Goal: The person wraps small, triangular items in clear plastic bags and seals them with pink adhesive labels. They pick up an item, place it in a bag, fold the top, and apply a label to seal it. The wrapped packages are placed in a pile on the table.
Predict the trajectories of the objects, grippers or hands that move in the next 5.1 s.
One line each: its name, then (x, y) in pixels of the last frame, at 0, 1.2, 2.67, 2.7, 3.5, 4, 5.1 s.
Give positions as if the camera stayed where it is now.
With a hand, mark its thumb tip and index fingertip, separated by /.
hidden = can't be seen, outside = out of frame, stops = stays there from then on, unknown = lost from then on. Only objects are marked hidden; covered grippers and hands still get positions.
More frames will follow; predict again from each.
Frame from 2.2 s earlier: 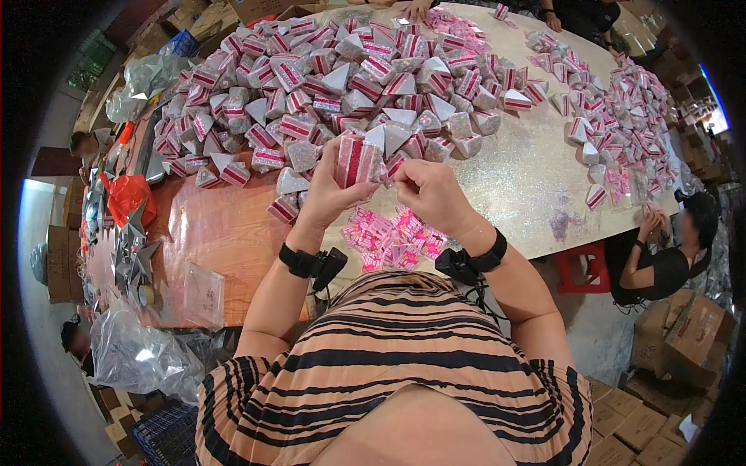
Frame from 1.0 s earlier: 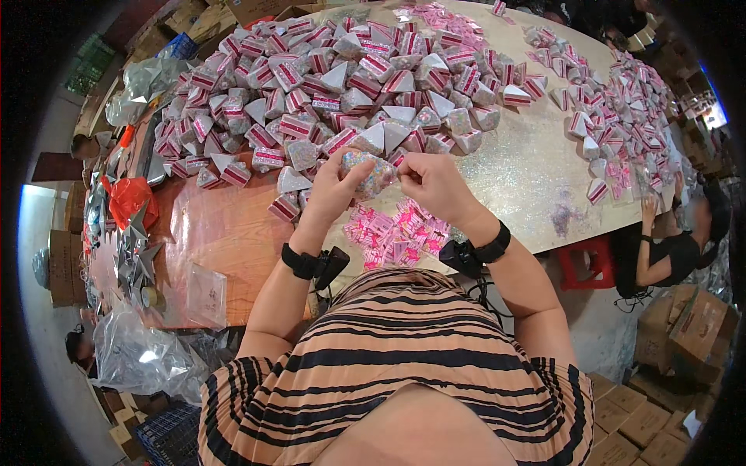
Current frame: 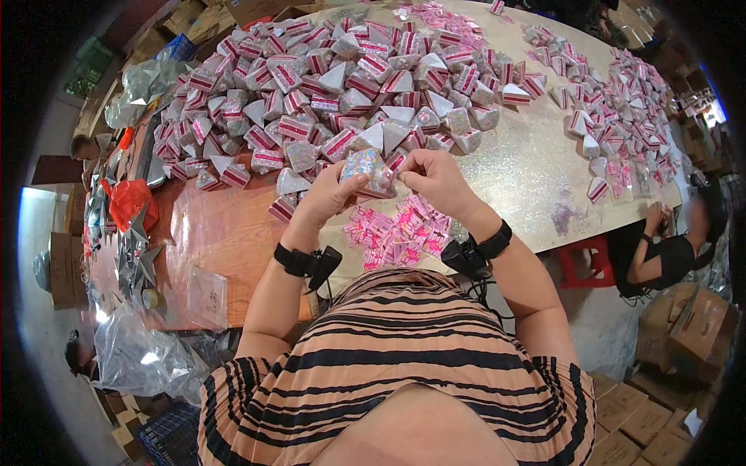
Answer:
glittery cake-slice ornament with pink stripes: (368, 172) (371, 198) (423, 193) (439, 190) hidden hidden hidden
left hand: (369, 174)/(368, 174) (370, 169)/(362, 195) (388, 188)/(384, 200) (387, 188)/(383, 198) (411, 199)/(406, 188) (417, 195)/(413, 195) (397, 196)/(390, 197)
right hand: (405, 176)/(406, 179) (409, 190)/(399, 183) (444, 189)/(449, 193) (455, 187)/(460, 190) (461, 185)/(465, 184) (465, 184)/(467, 182) (468, 178)/(467, 176)

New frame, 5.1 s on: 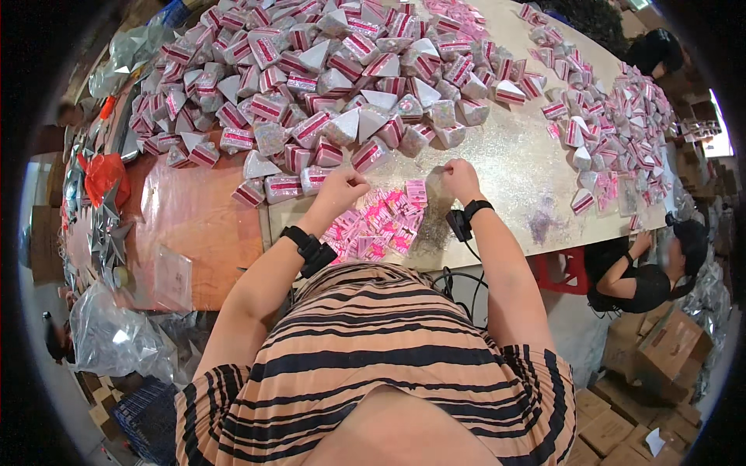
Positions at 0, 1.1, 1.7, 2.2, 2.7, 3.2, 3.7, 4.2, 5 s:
thin gold string: (438, 170) (376, 153) (379, 158) (360, 167) (352, 173) (353, 179) (362, 184) (369, 189) (418, 169)
left hand: (367, 187)/(361, 187) (369, 162)/(366, 163) (366, 166)/(361, 162) (362, 174)/(355, 172) (348, 180)/(345, 180) (344, 198)/(353, 185) (346, 203)/(341, 203) (362, 185)/(363, 191) (368, 157)/(367, 140)
right hand: (447, 173)/(446, 170) (384, 148)/(389, 150) (384, 156)/(394, 146) (373, 165)/(380, 154) (361, 175)/(361, 174) (349, 194)/(351, 198) (357, 201)/(355, 199) (375, 194)/(379, 189) (422, 161)/(421, 163)

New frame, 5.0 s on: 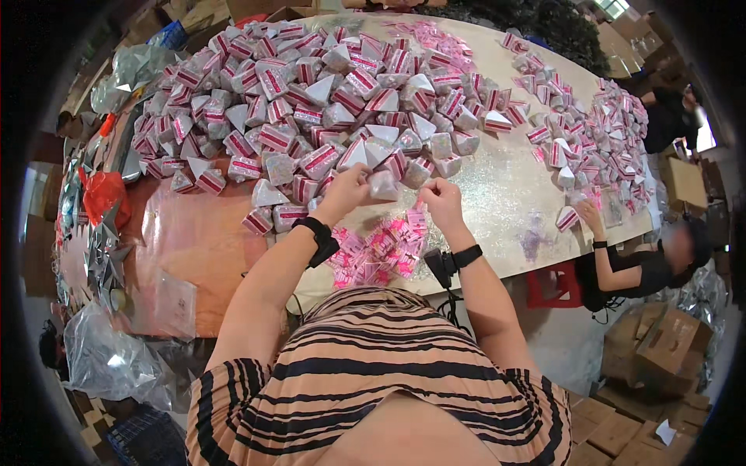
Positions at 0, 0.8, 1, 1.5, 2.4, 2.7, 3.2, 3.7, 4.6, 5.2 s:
glittery cake-slice ornament with pink stripes: (382, 185) (386, 173) (362, 158) (345, 170) (347, 174) (350, 175) (352, 173) (355, 175) (358, 188) (357, 186)
thin gold string: (418, 198) (437, 201) (413, 190) hidden hidden hidden hidden hidden hidden hidden
left hand: (371, 188)/(369, 172) (379, 184)/(381, 171) (343, 156)/(369, 164) (332, 156)/(358, 154) (335, 157)/(359, 162) (338, 158)/(361, 164) (338, 157)/(358, 163) (341, 160)/(358, 165) (349, 166)/(363, 184) (347, 165)/(363, 181)
right hand: (422, 190)/(421, 193) (439, 192)/(438, 196) (416, 188)/(417, 191) (380, 188)/(382, 184) (381, 189)/(385, 188) (384, 189)/(387, 187) (385, 188)/(386, 184) (383, 193)/(388, 189) stops

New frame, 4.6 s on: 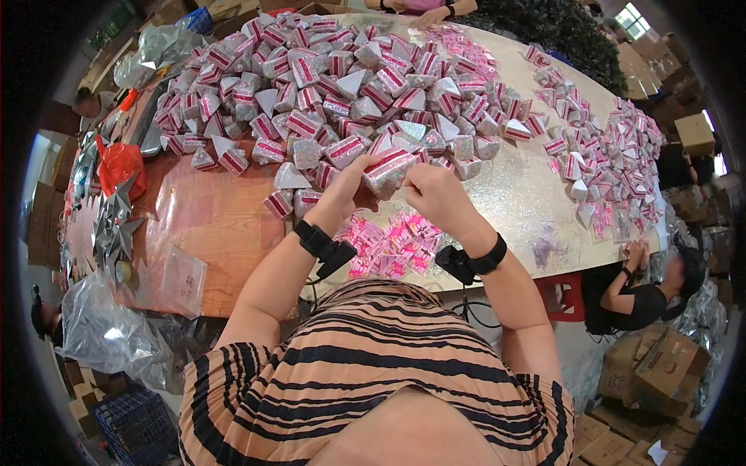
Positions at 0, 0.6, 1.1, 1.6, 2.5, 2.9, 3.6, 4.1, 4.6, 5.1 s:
glittery cake-slice ornament with pink stripes: (389, 172) (388, 171) (390, 170) (391, 162) (393, 165) (401, 170) (524, 165) hidden hidden hidden
left hand: (378, 155)/(389, 174) (376, 154)/(389, 171) (376, 154)/(389, 168) (388, 162)/(384, 153) (381, 159)/(389, 153) (390, 166)/(398, 161) (370, 186)/(371, 188) (382, 208)/(381, 202) (410, 220)/(411, 204) (415, 230)/(426, 215)
right hand: (411, 187)/(412, 184) (411, 184)/(413, 182) (412, 186)/(412, 184) (416, 183)/(417, 183) (416, 190)/(419, 193) (420, 191)/(420, 193) (536, 170)/(535, 172) (456, 226)/(456, 221) (455, 232)/(458, 232) (463, 242)/(463, 239)

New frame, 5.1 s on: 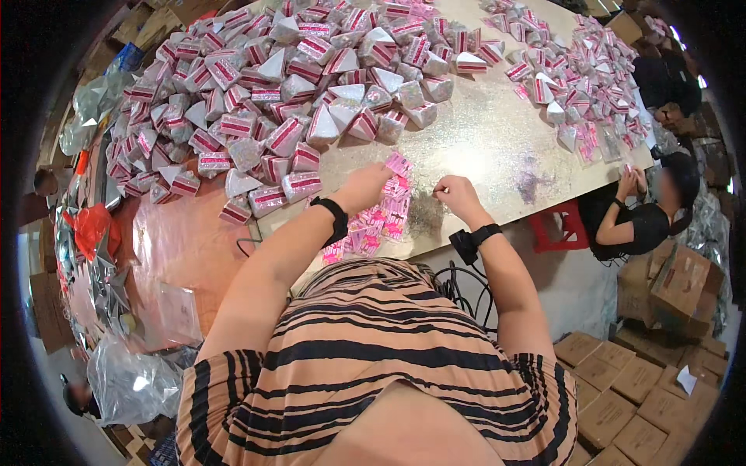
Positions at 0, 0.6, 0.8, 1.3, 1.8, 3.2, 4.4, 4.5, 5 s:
thin gold string: hidden hidden hidden hidden hidden hidden hidden (440, 188) (417, 176)
left hand: (382, 195)/(389, 177) (382, 183)/(379, 174) (380, 176)/(381, 170) (377, 170)/(379, 174) (377, 165)/(380, 172) (386, 159)/(390, 171) (383, 164)/(388, 176) (381, 163)/(388, 174) (384, 156)/(393, 168)
right hand: (437, 195)/(437, 191) (434, 182)/(432, 184) (431, 182)/(430, 186) (427, 183)/(425, 184) (429, 185)/(426, 185) (435, 179)/(434, 178) (443, 194)/(437, 184) (444, 188)/(441, 176) (423, 172)/(426, 158)

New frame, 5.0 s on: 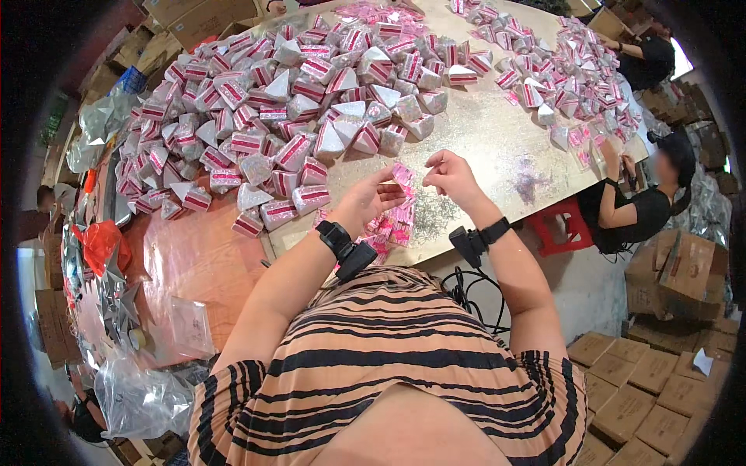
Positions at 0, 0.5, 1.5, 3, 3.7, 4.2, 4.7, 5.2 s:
thin gold string: (420, 183) (406, 159) (373, 167) (360, 158) (347, 198) (350, 201) (353, 204) (360, 201)
left hand: (388, 166)/(397, 177) (394, 159)/(387, 144) (366, 166)/(372, 168) (354, 167)/(349, 159) (344, 203)/(345, 194) (347, 214)/(348, 206) (351, 205)/(353, 209) (308, 196)/(306, 191)
right hand: (426, 178)/(428, 166) (418, 157)/(424, 147) (379, 163)/(377, 160) (370, 161)/(367, 159) (354, 191)/(351, 195) (357, 209)/(357, 211) (363, 207)/(358, 204) (365, 199)/(365, 196)

